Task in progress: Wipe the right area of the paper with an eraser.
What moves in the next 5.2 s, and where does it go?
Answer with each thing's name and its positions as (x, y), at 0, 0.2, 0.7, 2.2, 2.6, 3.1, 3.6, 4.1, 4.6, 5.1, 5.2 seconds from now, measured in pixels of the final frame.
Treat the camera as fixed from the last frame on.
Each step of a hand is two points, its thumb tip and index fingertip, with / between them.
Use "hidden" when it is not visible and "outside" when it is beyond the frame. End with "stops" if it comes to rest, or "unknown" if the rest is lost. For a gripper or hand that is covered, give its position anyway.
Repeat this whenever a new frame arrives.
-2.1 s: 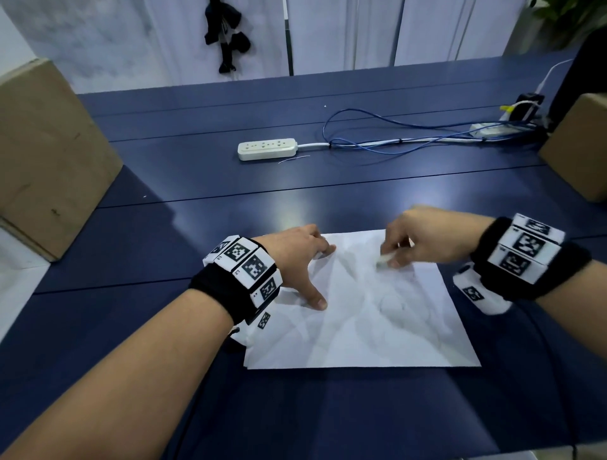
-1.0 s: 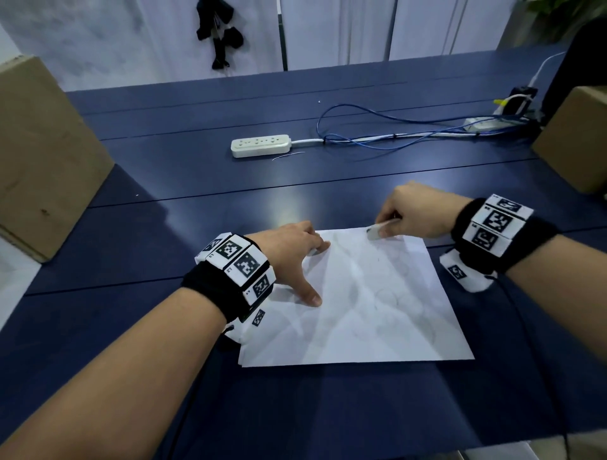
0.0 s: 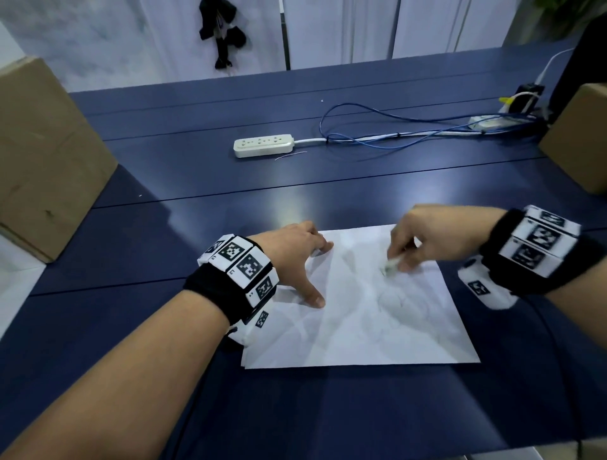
small white eraser: (391, 266) (385, 233) (379, 228) (395, 264) (401, 267) (389, 233) (390, 231) (401, 251) (407, 268) (403, 262) (395, 224)
left hand: (322, 303)/(328, 243) (323, 303)/(328, 243) (322, 304)/(327, 244) (338, 305)/(339, 251) stops
right hand: (393, 267)/(392, 263) (382, 239)/(386, 236) (374, 231)/(380, 229) (398, 264)/(397, 260) (403, 267)/(399, 260) (385, 237)/(389, 234) (387, 236)/(389, 232) (400, 258)/(401, 256) (412, 272)/(409, 270) (404, 263)/(402, 258) (390, 233)/(397, 230)

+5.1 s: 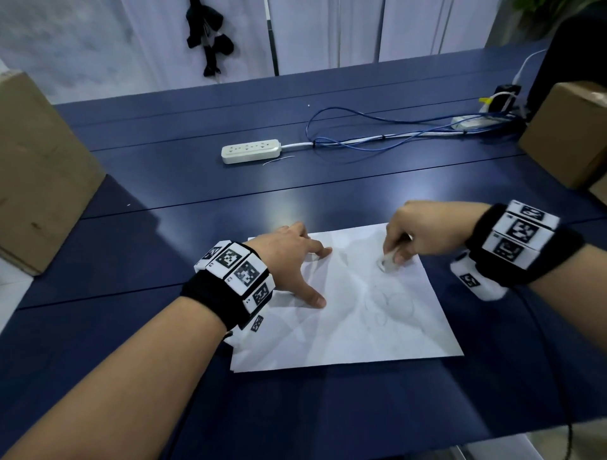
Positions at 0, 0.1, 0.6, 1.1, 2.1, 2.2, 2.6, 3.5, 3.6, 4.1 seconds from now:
small white eraser: (388, 261) (379, 225) (382, 229) (393, 252) (394, 248) (390, 233) (388, 234) (403, 256) (407, 279) (398, 263)
right hand: (389, 262)/(387, 257) (374, 233)/(382, 230) (379, 234)/(383, 232) (389, 256)/(392, 252) (388, 255)/(396, 249) (381, 239)/(392, 235) (382, 241)/(388, 236) (410, 258)/(406, 257) (411, 284)/(409, 277) (398, 265)/(399, 260)

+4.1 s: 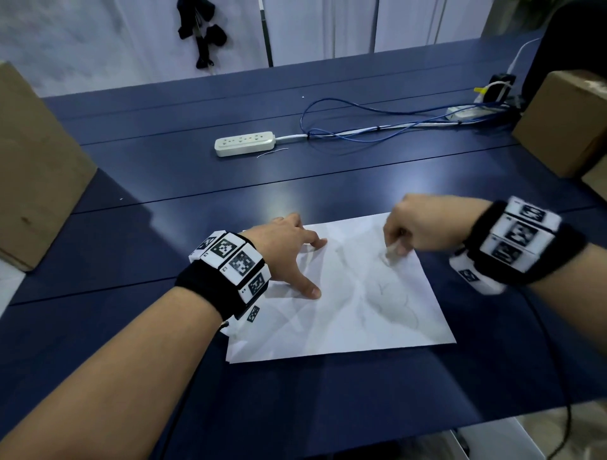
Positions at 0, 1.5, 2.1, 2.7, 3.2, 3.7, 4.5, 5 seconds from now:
small white eraser: (393, 253) (401, 256) (398, 258) (348, 310) (346, 323) (344, 311) (347, 328) (345, 301)
left hand: (320, 297)/(321, 244) (320, 296)/(322, 242) (306, 329)/(318, 272) (309, 332)/(303, 273) (307, 331)/(300, 277) stops
right hand: (393, 255)/(394, 250) (408, 259)/(406, 256) (400, 263)/(404, 261) (354, 316)/(345, 310) (354, 330)/(342, 321) (350, 314)/(347, 306) (355, 335)/(345, 324) (354, 305)/(363, 298)

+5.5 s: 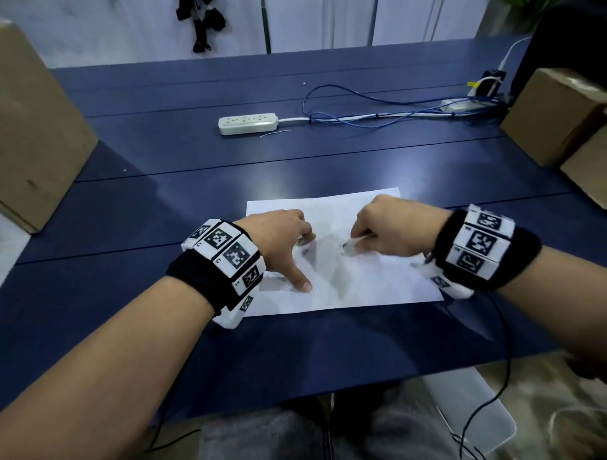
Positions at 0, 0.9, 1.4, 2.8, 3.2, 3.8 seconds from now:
small white eraser: (352, 246) (355, 250) (356, 247) (363, 281) (362, 266) (367, 268)
left hand: (311, 288)/(302, 247) (325, 288)/(322, 243) (323, 288)/(322, 243) (321, 289)/(327, 244) (332, 287)/(327, 245) (315, 292)/(327, 233)
right hand: (353, 250)/(372, 247) (359, 254)/(370, 252) (361, 252)/(371, 249) (371, 286)/(376, 284) (371, 267)/(373, 265) (368, 270)/(373, 266)

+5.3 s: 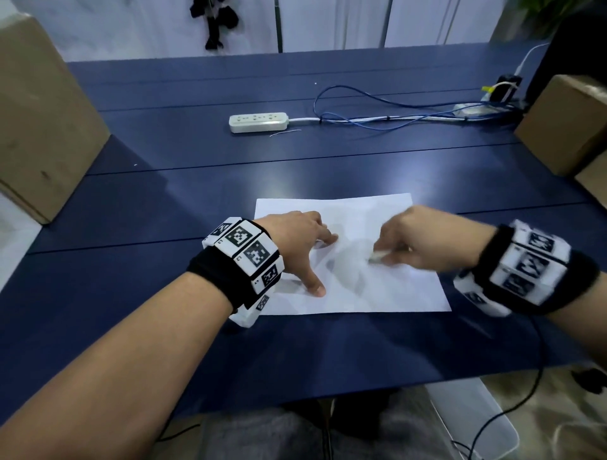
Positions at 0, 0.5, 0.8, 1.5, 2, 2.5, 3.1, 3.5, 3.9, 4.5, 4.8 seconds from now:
small white eraser: (378, 255) (386, 297) (380, 257) (376, 235) (379, 240) (384, 275) (386, 249) (388, 259) (391, 262) (386, 272) (387, 261)
left hand: (322, 294)/(333, 239) (321, 295)/(333, 239) (323, 295)/(333, 239) (324, 294)/(334, 241) (334, 288)/(332, 242) (334, 289)/(334, 241) (334, 290)/(340, 242) (334, 290)/(339, 242) (334, 289)/(338, 242) (335, 291)/(338, 242) (343, 300)/(339, 242)
right hand: (383, 259)/(382, 254) (393, 298)/(388, 295) (383, 264)/(390, 262) (373, 241)/(388, 239) (380, 244)/(382, 243) (392, 276)/(388, 274) (389, 252)/(391, 251) (387, 262)/(391, 259) (392, 264)/(394, 262) (388, 274)/(390, 271) (387, 265)/(396, 261)

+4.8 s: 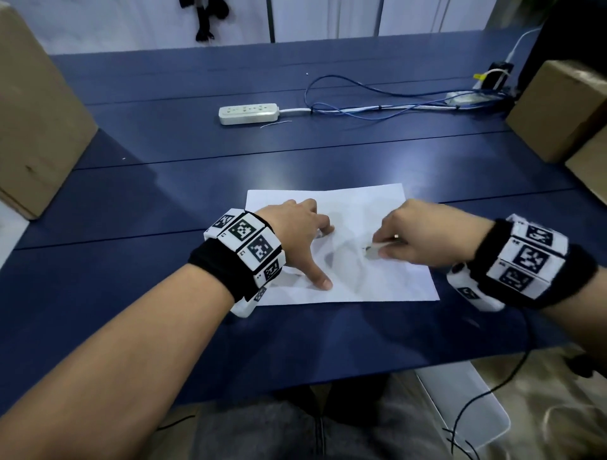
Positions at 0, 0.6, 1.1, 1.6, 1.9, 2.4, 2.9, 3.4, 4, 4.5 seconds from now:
small white eraser: (376, 249) (377, 288) (381, 273) (391, 249) (386, 284) (394, 241) (389, 239) (386, 256) (392, 272) (390, 237)
left hand: (332, 289)/(329, 232) (339, 291)/(329, 230) (340, 291)/(326, 235) (345, 294)/(328, 233) (360, 297)/(326, 242) stops
right hand: (376, 254)/(385, 250) (386, 293)/(383, 291) (386, 272)/(385, 269) (388, 253)/(398, 254) (394, 290)/(395, 286) (392, 249)/(404, 247) (391, 250)/(398, 245) (392, 259)/(393, 259) (394, 270)/(388, 267) (389, 244)/(396, 243)

